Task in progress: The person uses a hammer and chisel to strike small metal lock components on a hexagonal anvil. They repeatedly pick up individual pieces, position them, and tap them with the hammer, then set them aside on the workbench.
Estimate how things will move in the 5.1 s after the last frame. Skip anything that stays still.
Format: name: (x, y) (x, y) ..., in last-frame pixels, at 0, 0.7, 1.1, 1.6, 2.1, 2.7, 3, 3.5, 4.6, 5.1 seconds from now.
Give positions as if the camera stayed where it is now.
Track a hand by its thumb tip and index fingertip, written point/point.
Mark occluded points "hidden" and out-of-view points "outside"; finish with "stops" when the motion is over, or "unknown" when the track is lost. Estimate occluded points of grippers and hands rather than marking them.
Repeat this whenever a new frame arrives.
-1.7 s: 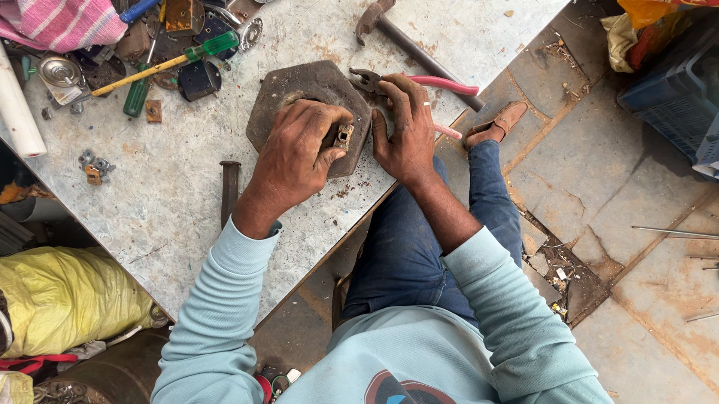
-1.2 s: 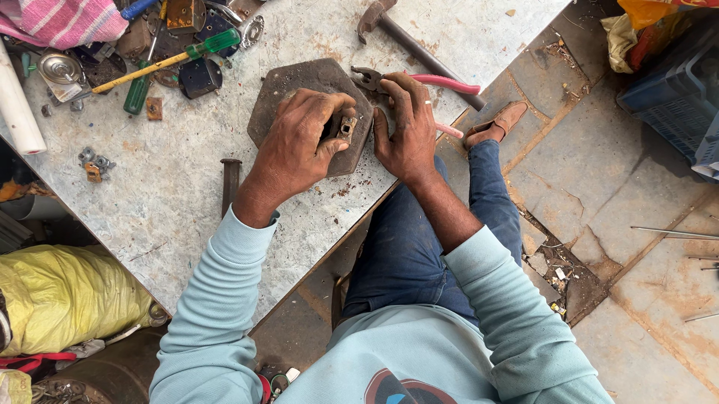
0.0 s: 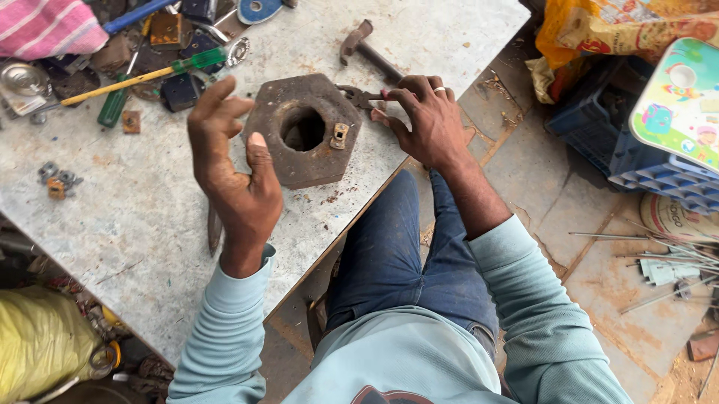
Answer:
steel chisel: (213, 224) (222, 190) (205, 158) (327, 100) (321, 99) (325, 103) (328, 101) (339, 105) (349, 103) (336, 103)
claw hammer: (388, 67) (388, 67) (388, 67) (388, 67) (388, 67) (388, 67) (388, 67) (415, 40) (428, 38) outside
left hand: (265, 130)/(255, 113) (237, 199)/(213, 196) (238, 168)/(231, 164) (353, 113)/(343, 84) (346, 115)/(337, 87) (349, 117)/(341, 89) (355, 119)/(349, 95) (358, 122)/(355, 105) (356, 130)/(355, 112) (342, 124)/(350, 105)
right hand: (388, 124)/(389, 95) (389, 109)/(394, 87) (390, 109)/(396, 82) (390, 106)/(400, 78) (392, 107)/(402, 76) (392, 107)/(402, 74) (401, 90)/(410, 65) (431, 54)/(438, 43) (486, 60)/(501, 30) (552, 40)/(522, 35)

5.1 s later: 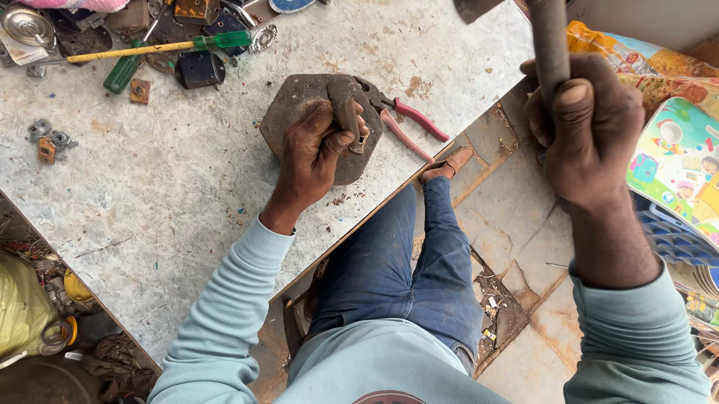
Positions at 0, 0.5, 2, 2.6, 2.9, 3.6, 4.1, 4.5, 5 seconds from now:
steel chisel: (345, 110) (351, 111) (352, 114) (359, 115) (359, 121) (311, 99) (316, 96) (303, 96) (304, 98)
claw hammer: (548, 39) (488, 60) (496, 80) (518, 78) (436, 112) (442, 80) (439, 89) stops
left hand: (354, 131)/(361, 114) (359, 133)/(364, 114) (359, 134)/(363, 118) (364, 138)/(361, 118) (368, 139)/(362, 119) (323, 114)/(322, 88) (324, 111)/(327, 91) (310, 105)/(317, 88) (310, 108)/(317, 89)
right hand: (575, 87)/(537, 80) (521, 101)/(499, 96) (521, 125)/(508, 112) (551, 129)/(530, 105) (515, 135)/(511, 110) (454, 99)/(463, 92) (390, 135)/(399, 118) (360, 156)/(374, 131) (361, 158)/(374, 134)

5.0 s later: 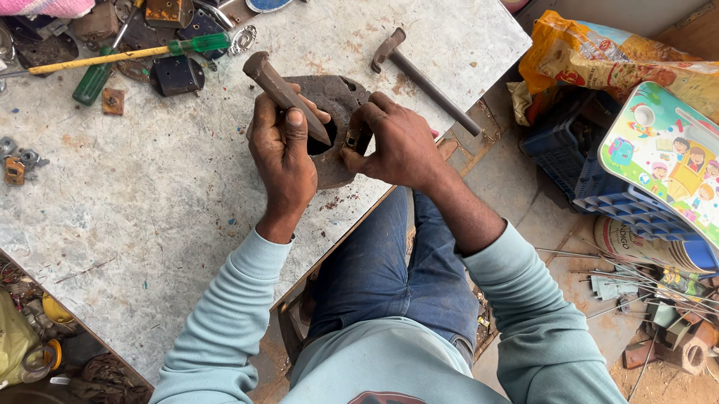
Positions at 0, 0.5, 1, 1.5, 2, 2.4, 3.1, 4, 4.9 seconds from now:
steel chisel: (286, 97) (288, 96) (285, 92) (287, 93) (289, 93) (289, 97) (287, 95) (309, 97) (325, 101)
claw hammer: (425, 84) (415, 81) (428, 138) (386, 165) (423, 95) (400, 83) (400, 75) (400, 75) (410, 89)
left hand: (295, 108)/(299, 87) (296, 107)/(300, 87) (294, 106)/(298, 87) (296, 106)/(299, 86) (298, 108)/(301, 89) (297, 108)/(301, 90) (295, 105)/(300, 88) (323, 115)/(320, 90) (340, 120)/(336, 96)
right hand: (348, 156)/(360, 130) (427, 106)/(437, 86) (439, 180)/(438, 148) (406, 199)/(407, 164) (430, 132)/(436, 103) (397, 114)/(394, 99) (359, 141)/(347, 133) (388, 118)/(382, 102) (431, 130)/(431, 117)

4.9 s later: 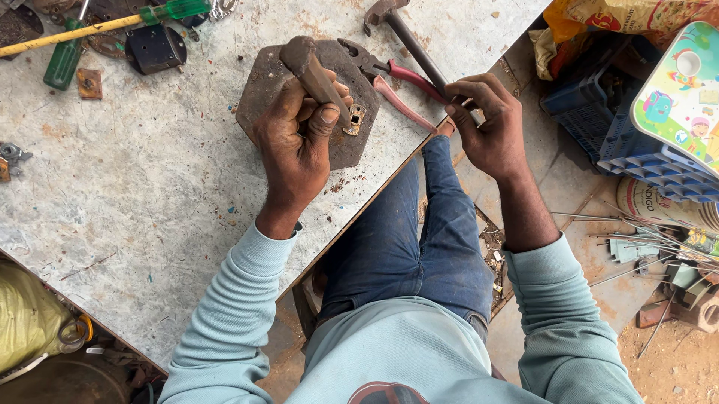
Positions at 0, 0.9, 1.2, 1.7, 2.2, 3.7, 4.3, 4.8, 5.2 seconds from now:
steel chisel: (318, 82) (335, 87) (334, 84) (335, 85) (348, 100) (331, 87) (281, 79) (199, 114) (158, 132)
claw hammer: (422, 59) (421, 41) (456, 23) (478, 50) (511, 73) (526, 50) (433, 32) (442, 37) (442, 37)
left hand: (337, 107)/(332, 74) (355, 114)/(347, 93) (353, 115)/(348, 85) (353, 115)/(347, 88) (363, 125)/(354, 96) (349, 118)/(342, 92) (290, 107)/(297, 82) (200, 136)/(210, 106) (155, 143)/(168, 122)
right hand: (446, 105)/(447, 89) (432, 60)/(442, 51) (477, 59)/(469, 49) (498, 100)/(490, 76) (529, 136)/(532, 77) (520, 114)/(546, 55) (434, 51)/(446, 31) (358, 137)/(369, 106) (360, 130)/(371, 104)

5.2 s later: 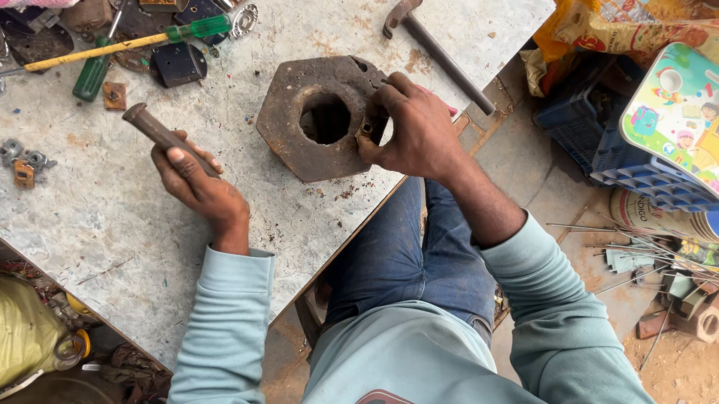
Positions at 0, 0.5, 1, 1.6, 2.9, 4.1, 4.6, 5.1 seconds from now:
steel chisel: (171, 140) (184, 137) (204, 133) (205, 128) (211, 131) (212, 134) (220, 131) (222, 129)
claw hammer: (438, 55) (438, 55) (430, 43) (391, 169) (419, 130) (394, 35) stops
small brass lock piece: (367, 128) (365, 125) (356, 123) (356, 123) (356, 123) (357, 122) (406, 154) (363, 171)
left hand: (169, 151)/(180, 132) (186, 153)/(198, 132) (204, 150)/(221, 129) (207, 147)/(226, 130) (212, 145)/(230, 127) (213, 150)/(233, 135) (217, 144)/(234, 128) (222, 144)/(239, 128)
right hand: (366, 138)/(376, 114) (365, 138)/(374, 113) (444, 66)/(456, 59) (412, 190)/(417, 171) (443, 157)/(437, 133) (371, 127)/(375, 104) (441, 162)/(406, 159) (401, 169)/(370, 169)

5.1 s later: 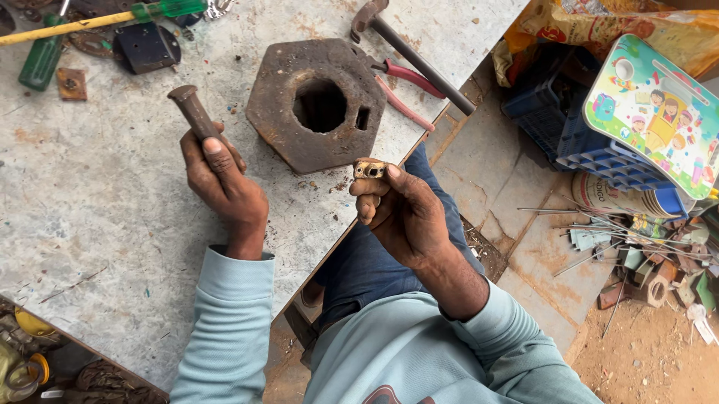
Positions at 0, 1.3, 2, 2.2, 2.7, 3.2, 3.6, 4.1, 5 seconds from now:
steel chisel: (203, 126) (275, 62) hidden hidden hidden hidden hidden (243, 100) (227, 106)
small brass lock piece: (371, 171) outside outside stops
small silver lock piece: hidden hidden hidden hidden outside outside (32, 147) (242, 195) (341, 124)
left hand: (206, 142)/(220, 125) (299, 99)/(290, 91) (334, 106)/(321, 105) (329, 109)/(319, 110) (285, 107)/(276, 106) (271, 102)/(262, 97) (269, 106)/(260, 107) (244, 108)/(242, 106) (229, 105)/(236, 104)
right hand: (398, 169)/(365, 169) outside outside outside outside outside (42, 166)/(32, 134) (251, 220)/(253, 194) (352, 133)/(348, 115)

